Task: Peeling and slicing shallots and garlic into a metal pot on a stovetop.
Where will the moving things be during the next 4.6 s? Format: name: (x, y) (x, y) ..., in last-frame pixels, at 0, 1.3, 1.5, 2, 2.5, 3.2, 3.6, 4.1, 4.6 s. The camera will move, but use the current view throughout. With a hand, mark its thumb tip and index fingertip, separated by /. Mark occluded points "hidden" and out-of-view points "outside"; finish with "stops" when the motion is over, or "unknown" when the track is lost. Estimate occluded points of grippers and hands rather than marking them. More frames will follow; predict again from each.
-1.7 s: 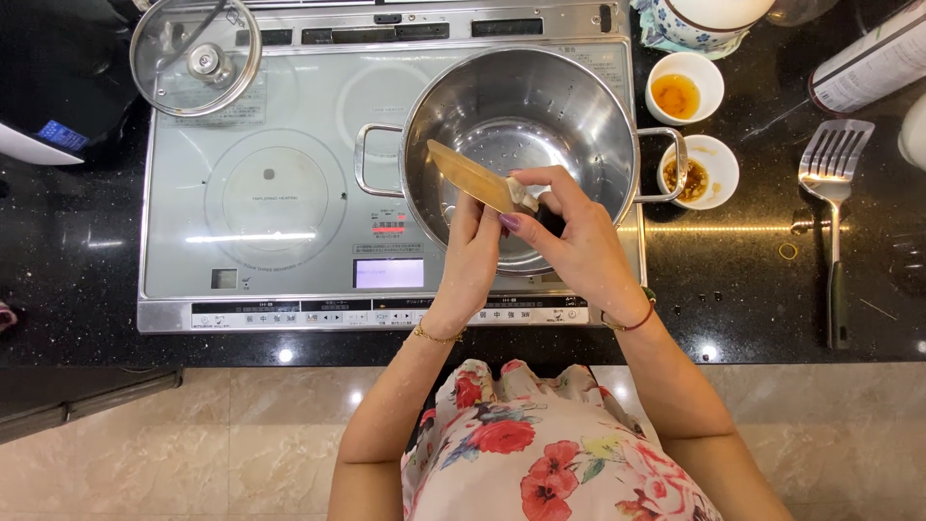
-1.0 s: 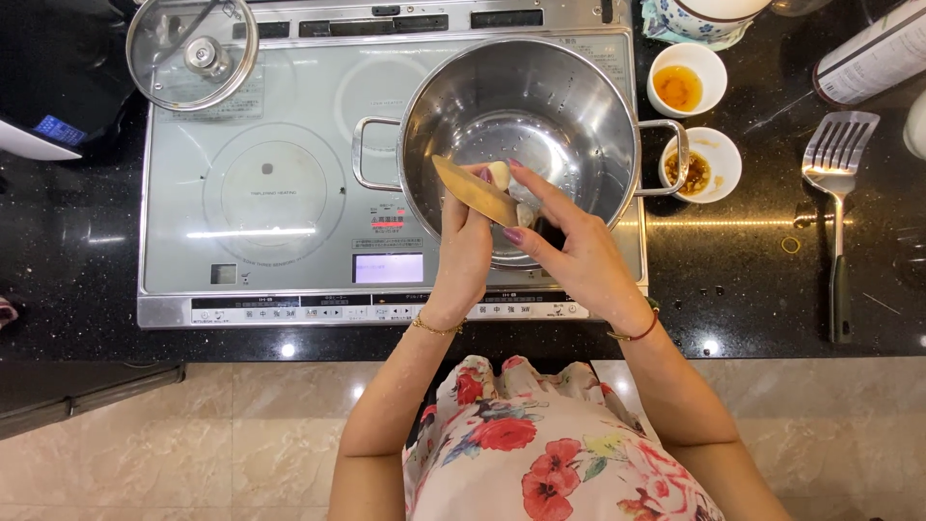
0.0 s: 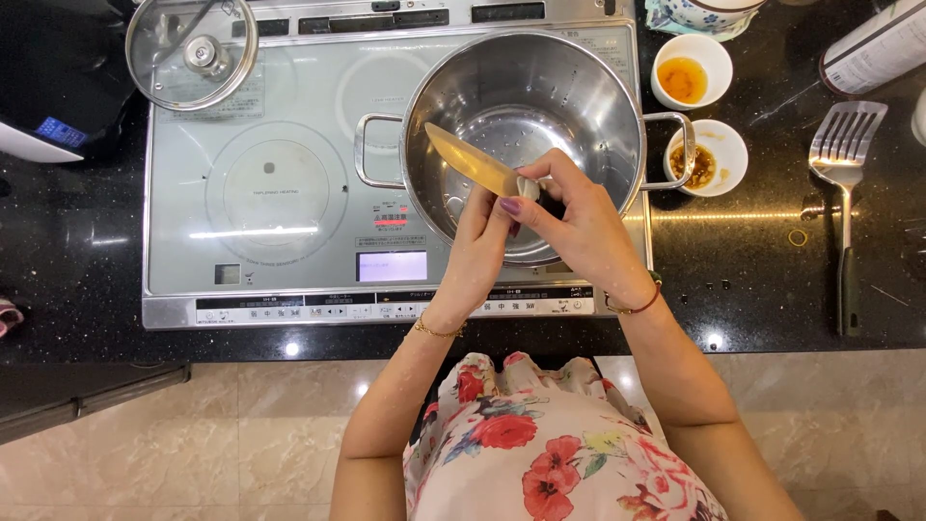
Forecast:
black-handled kitchen knife: (509, 184) (514, 187) (520, 200) (520, 199) (536, 173) (521, 203) (521, 185) (518, 205) (518, 178)
small purple shallot: hidden hidden hidden hidden (499, 216) (479, 206) (490, 212) (479, 208) (493, 214)
left hand: (507, 195)/(522, 185) (511, 198)/(527, 182) (506, 198)/(522, 186) (510, 208)/(522, 195) (521, 211)/(525, 194) (507, 201)/(510, 182) (517, 208)/(515, 196) (505, 202)/(509, 179) (519, 210)/(520, 198)
right hand: (507, 207)/(527, 182) (512, 207)/(519, 168) (514, 220)/(519, 162) (517, 224)/(523, 164) (533, 197)/(545, 168) (520, 228)/(527, 167) (523, 209)/(535, 171) (518, 231)/(525, 159) (520, 203)/(534, 184)

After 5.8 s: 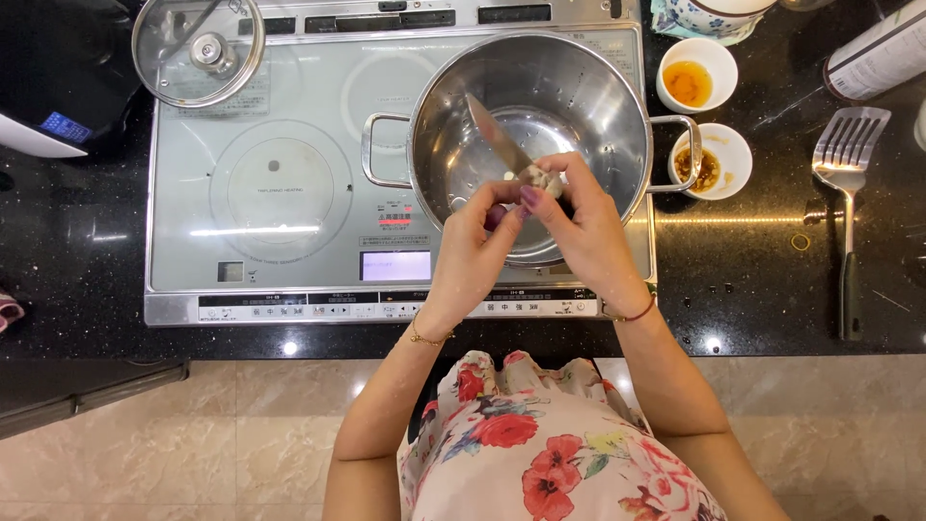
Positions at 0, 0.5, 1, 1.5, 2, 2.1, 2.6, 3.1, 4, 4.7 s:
black-handled kitchen knife: (524, 166) (515, 207) (515, 168) (513, 202) (511, 196) (514, 201) (513, 200) (508, 180) (516, 157) (511, 190)
peeled garlic clove: (530, 177) (511, 177) (527, 179) (506, 169) (507, 167) (509, 167) (510, 171) (521, 181) (526, 164) (512, 166)
small purple shallot: (495, 216) (474, 203) (491, 210) (470, 198) (472, 196) (473, 198) (474, 201) (482, 206) (488, 208) (471, 193)
left hand: (519, 210)/(520, 196) (500, 194)/(505, 168) (517, 204)/(518, 191) (494, 189)/(499, 156) (499, 189)/(503, 159) (495, 188)/(500, 154) (498, 193)/(504, 161) (504, 200)/(510, 179) (513, 199)/(513, 182) (495, 182)/(492, 181)
right hand: (529, 194)/(537, 168) (514, 231)/(524, 159) (518, 197)/(534, 175) (514, 225)/(524, 161) (518, 218)/(527, 155) (514, 226)/(524, 161) (511, 227)/(524, 158) (507, 207)/(523, 163) (518, 185)/(530, 163) (516, 218)/(523, 158)

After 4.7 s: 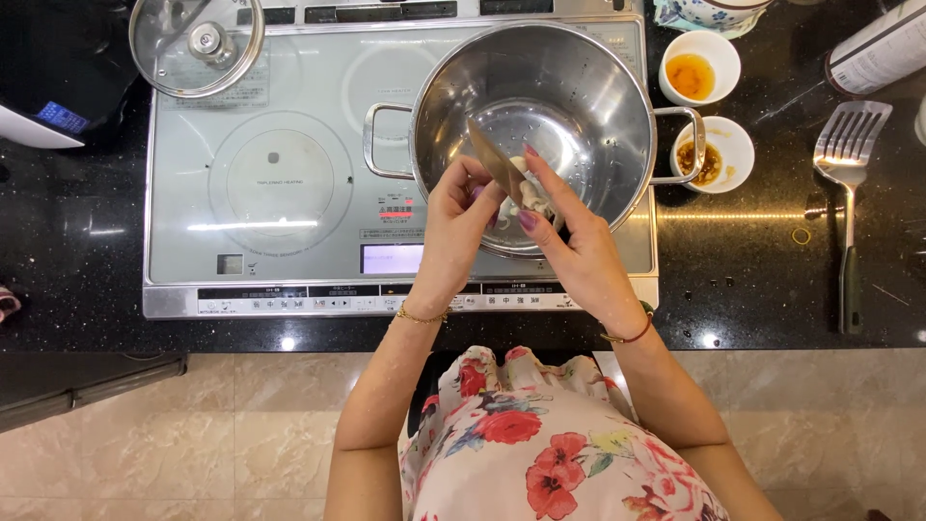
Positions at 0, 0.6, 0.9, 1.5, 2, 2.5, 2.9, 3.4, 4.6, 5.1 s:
black-handled kitchen knife: (517, 190) (513, 199) (513, 195) (523, 169) (515, 195) (524, 169) (515, 195) (517, 200) (515, 182) (515, 179)
peeled garlic clove: (518, 166) (503, 163) (514, 172) (536, 178) (511, 165) (540, 178) (509, 165) (506, 165) (531, 186) (535, 191)
left hand: (501, 182)/(498, 180) (492, 176)/(494, 168) (499, 182)/(505, 171) (520, 196)/(521, 196) (498, 178)/(502, 173) (516, 195)/(520, 194) (497, 177)/(505, 169) (491, 176)/(500, 160) (507, 192)/(515, 186) (503, 189)/(511, 179)
right hand: (522, 218)/(530, 158) (519, 229)/(529, 165) (517, 223)/(529, 152) (522, 195)/(539, 167) (517, 218)/(526, 152) (522, 194)/(541, 170) (517, 220)/(531, 151) (515, 226)/(527, 156) (517, 204)/(531, 165) (526, 203)/(539, 156)

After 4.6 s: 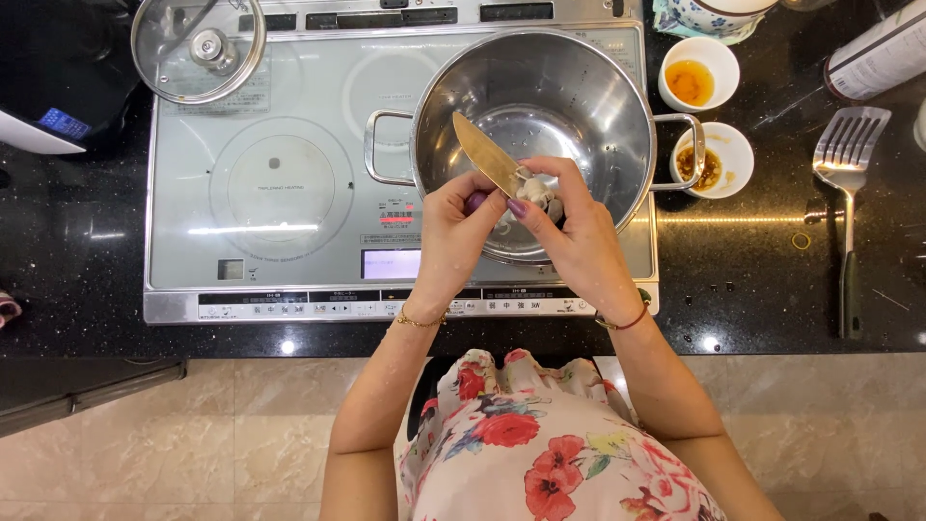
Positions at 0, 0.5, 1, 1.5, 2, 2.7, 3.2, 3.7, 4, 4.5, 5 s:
black-handled kitchen knife: (514, 182) (513, 179) (513, 192) (513, 174) (530, 156) (510, 191) (520, 172) (537, 159) (551, 169) (520, 163) (510, 193)
peeled garlic clove: (530, 187) (534, 191) (512, 166) (531, 177) (543, 168) (512, 163) (537, 179) (527, 175) (520, 177) (498, 171) (508, 163)
left hand: (505, 193)/(514, 187) (502, 189)/(509, 180) (495, 179)/(504, 168) (507, 187)/(516, 185) (519, 192)/(524, 183) (496, 178)/(509, 159) (509, 184)/(517, 176) (514, 175)/(522, 164) (531, 185)/(528, 161) (511, 176)/(511, 137) (500, 169)/(506, 160)
right hand: (515, 204)/(530, 166) (525, 203)/(537, 156) (514, 221)/(528, 153) (515, 197)/(533, 160) (529, 184)/(545, 157) (511, 218)/(528, 146) (520, 195)/(537, 162) (549, 181)/(545, 183) (569, 171)/(543, 181) (544, 192)/(541, 143) (520, 220)/(525, 160)

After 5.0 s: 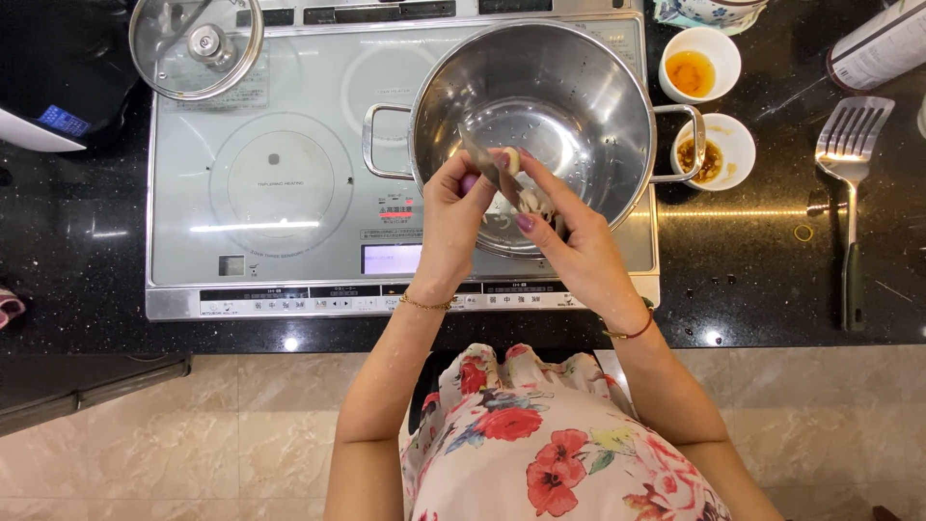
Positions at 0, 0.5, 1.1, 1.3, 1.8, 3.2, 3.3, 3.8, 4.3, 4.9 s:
black-handled kitchen knife: (511, 191) (507, 191) (509, 185) (510, 179) (516, 168) (508, 175) (509, 175) (515, 159) (508, 180) (528, 160)
peeled garlic clove: (509, 161) (504, 156) (509, 161) (518, 165) (531, 175) (524, 176) (525, 177) (540, 180) (527, 185) (550, 175)
small purple shallot: (469, 184) (464, 182) (467, 184) (471, 187) (481, 190) (474, 191) (474, 191) (482, 195) (476, 191) (489, 194)
left hand: (501, 167)/(507, 158) (494, 160)/(499, 154) (496, 167)/(502, 157) (502, 170)/(508, 167) (515, 179)/(517, 184) (505, 170)/(506, 179) (506, 170)/(507, 181) (514, 178)/(516, 178) (504, 174)/(507, 178) (517, 181)/(517, 177)
right hand: (521, 218)/(526, 158) (512, 220)/(520, 159) (512, 213)/(528, 160) (516, 208)/(533, 153) (524, 199)/(531, 168) (519, 200)/(525, 157) (516, 201)/(525, 151) (531, 192)/(534, 147) (512, 209)/(524, 156) (532, 184)/(541, 155)

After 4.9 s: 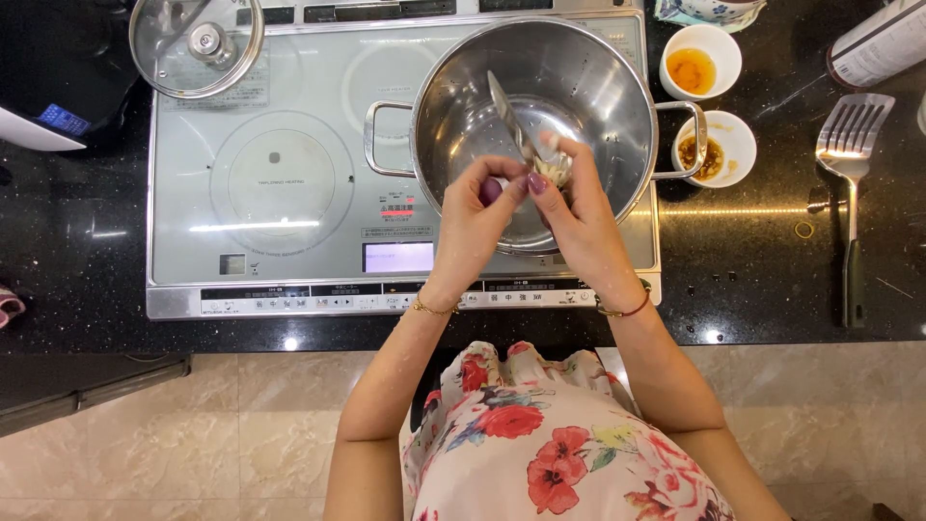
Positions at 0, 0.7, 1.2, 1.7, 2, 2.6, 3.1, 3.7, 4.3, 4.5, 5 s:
black-handled kitchen knife: (530, 155) (521, 185) (516, 177) (482, 176) (439, 193) (388, 266) (463, 220) (535, 177) (575, 133) (605, 154) (594, 120)
small purple shallot: (491, 190) (487, 187) (482, 179) (444, 182) (407, 207) (355, 287) (422, 233) (502, 180) (509, 177) (516, 159) (505, 180)
small scrap of garlic peel: hidden hidden hidden hidden hidden hidden (657, 140) (709, 188) (762, 237) stops
left hand: (519, 177)/(519, 172) (477, 149)/(486, 181) (470, 139)/(480, 171) (430, 140)/(445, 175) (384, 175)/(406, 201) (327, 255)/(347, 290) (402, 192)/(421, 218) (494, 143)/(501, 176) (502, 150)/(514, 157) (511, 165)/(525, 141) (528, 170)/(532, 140)
right hand: (534, 180)/(543, 150) (531, 157)/(532, 125) (531, 189)/(527, 160) (536, 157)/(514, 140) (526, 176)/(509, 159) (508, 184)/(509, 185) (664, 144)/(658, 147) (725, 201)/(738, 161) (583, 191)/(580, 122) (583, 184)/(608, 103) (596, 165)/(599, 97)

